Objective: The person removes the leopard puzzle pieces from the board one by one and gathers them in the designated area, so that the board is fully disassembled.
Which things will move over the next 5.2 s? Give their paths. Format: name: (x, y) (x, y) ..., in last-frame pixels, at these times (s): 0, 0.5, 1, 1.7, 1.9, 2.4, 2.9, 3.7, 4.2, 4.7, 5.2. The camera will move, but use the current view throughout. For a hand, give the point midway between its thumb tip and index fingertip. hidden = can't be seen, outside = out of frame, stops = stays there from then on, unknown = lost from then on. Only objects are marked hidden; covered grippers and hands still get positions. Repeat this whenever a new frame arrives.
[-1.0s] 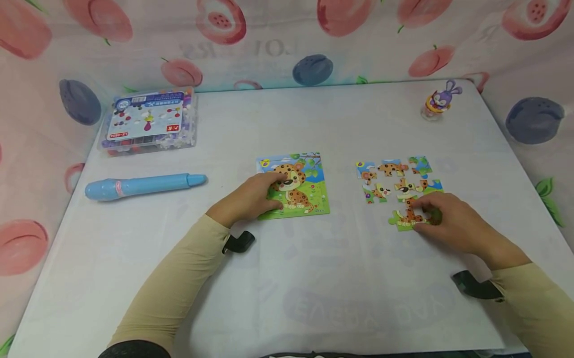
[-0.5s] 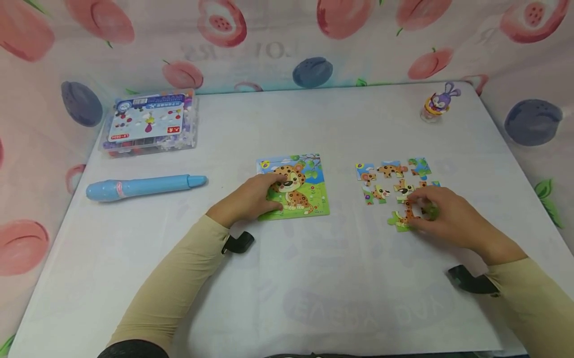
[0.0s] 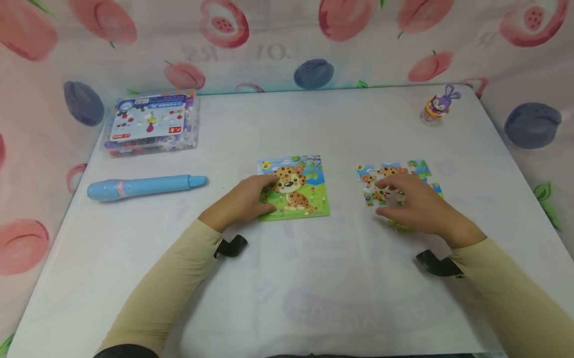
green grass puzzle piece: (274, 202) (274, 202) (274, 202) (272, 202) (272, 203) (273, 202) (279, 203) (337, 205) (367, 219) (373, 225) hidden
left hand: (280, 193) (272, 193) (269, 195) stops
right hand: (376, 199) (327, 197) (294, 200) (279, 201) (279, 201) (280, 202) (288, 199) (347, 204) (376, 220) (381, 227) unknown

